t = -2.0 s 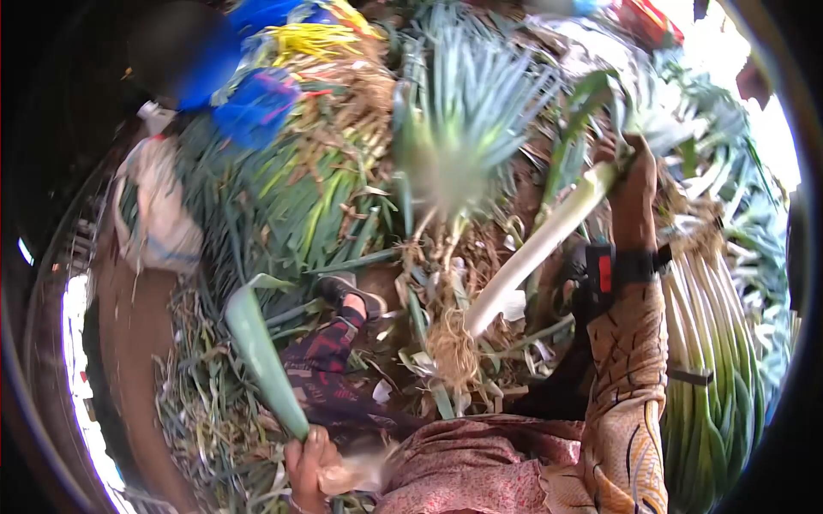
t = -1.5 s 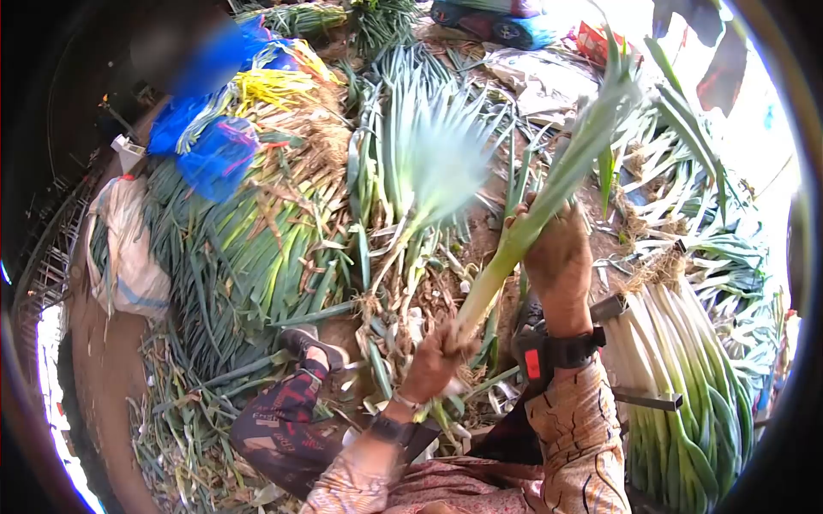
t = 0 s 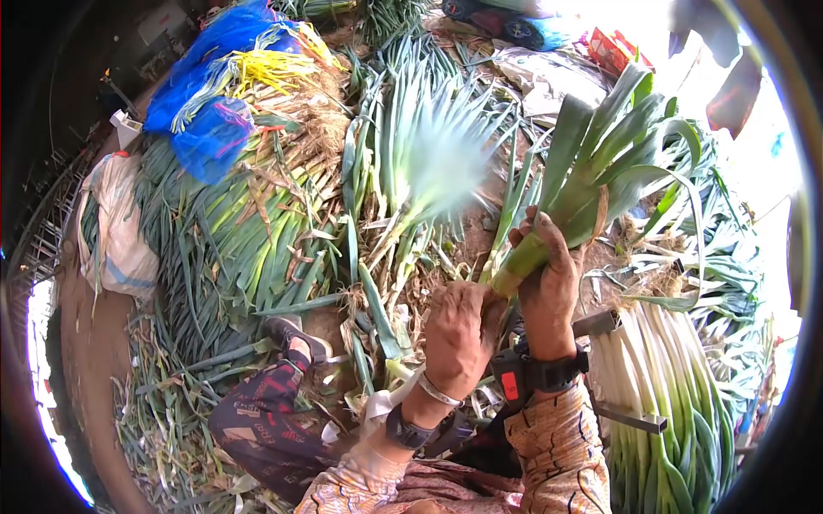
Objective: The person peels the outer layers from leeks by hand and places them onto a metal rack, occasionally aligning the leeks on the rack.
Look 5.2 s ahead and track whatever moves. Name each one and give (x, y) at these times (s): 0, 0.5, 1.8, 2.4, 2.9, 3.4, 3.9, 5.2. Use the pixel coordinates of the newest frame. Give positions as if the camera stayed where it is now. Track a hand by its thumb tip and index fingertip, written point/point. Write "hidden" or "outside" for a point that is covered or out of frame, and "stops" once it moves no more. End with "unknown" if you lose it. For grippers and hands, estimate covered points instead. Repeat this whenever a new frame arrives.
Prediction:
leek with long white stem: (517, 267) (501, 298) (468, 299) (506, 309) (511, 312) (505, 317) (505, 321) (513, 336)
pale outer leek layer: hidden (342, 425) (356, 416) hidden hidden hidden hidden (402, 399)
left hand: (491, 305)/(488, 289) (319, 445)/(308, 430) (358, 439)/(359, 401) (315, 416)/(307, 392) (392, 403)/(390, 374) (400, 417)/(397, 393) (411, 423)/(407, 411) (377, 408)/(397, 409)
right hand: (545, 223)/(551, 205) (553, 216)/(598, 193) (531, 211)/(531, 216) (594, 227)/(591, 224) (595, 236)/(583, 207) (582, 213)/(575, 212) (581, 224)/(571, 211) (631, 246)/(599, 194)

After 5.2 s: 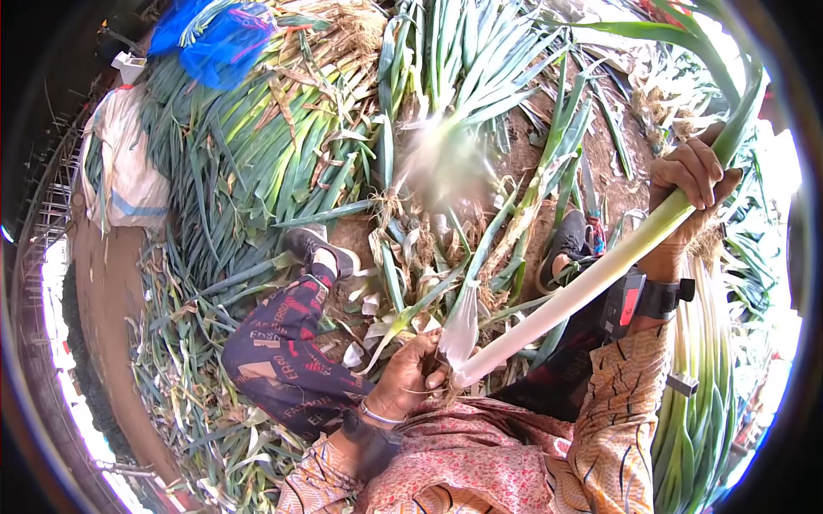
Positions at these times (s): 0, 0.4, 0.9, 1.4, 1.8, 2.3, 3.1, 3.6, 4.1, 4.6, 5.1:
leek with long white stem: (624, 254) (623, 243) (585, 222) (761, 345) (712, 388) (704, 373) (689, 386) (689, 384) (691, 387) (693, 386) (697, 381)
pale outer leek layer: (460, 324) (395, 320) hidden hidden hidden hidden hidden hidden hidden hidden hidden
dry brown leaf strip: hidden hidden hidden hidden (716, 454) (716, 454) (714, 445) (720, 451) (730, 429) hidden hidden
left hand: (431, 334)/(453, 335) (394, 336)/(409, 327) (482, 401)/(476, 377) (593, 425)/(605, 376) (713, 310)/(721, 308) (691, 285)/(696, 284) stops
right hand: (740, 183)/(717, 120) (728, 163)/(708, 137) (666, 142)/(628, 142) unknown

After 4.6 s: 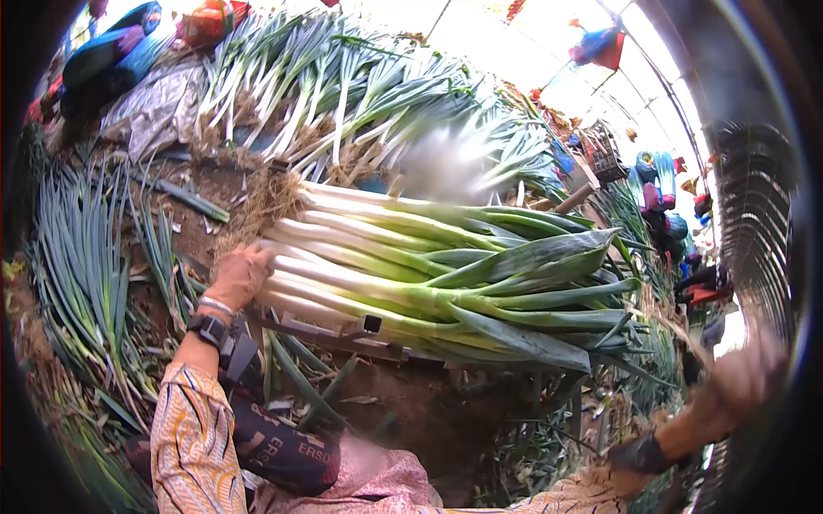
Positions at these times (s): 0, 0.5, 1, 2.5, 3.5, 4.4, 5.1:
leek with long white stem: (399, 296) (391, 293) (377, 291) (394, 238) (415, 234) (399, 209) (385, 210)
left hand: (266, 268)/(275, 253) (264, 268)/(270, 257) (262, 265)/(266, 259) (243, 242)/(246, 220) (274, 238)/(279, 221) (299, 200)/(302, 195) (298, 198)/(304, 193)
right hand: (758, 368)/(755, 353) (451, 307)/(441, 297) (423, 287)/(426, 283) (500, 249)/(486, 220) (487, 251)/(470, 229) (453, 227)/(442, 205) (449, 227)/(435, 209)

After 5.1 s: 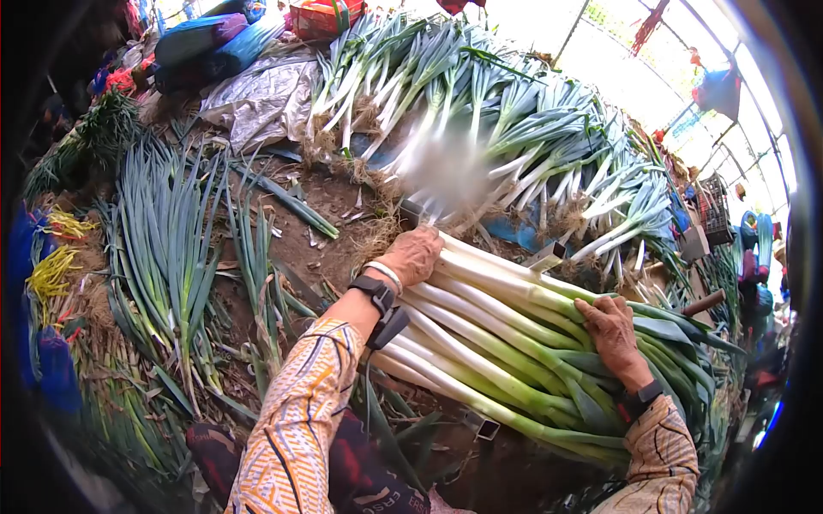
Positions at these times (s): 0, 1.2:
leek with long white stem: (527, 293) (565, 307)
left hand: (428, 253)/(435, 246) (524, 293)/(517, 281)
right hand: (589, 326)/(580, 304) (602, 336)/(601, 311)

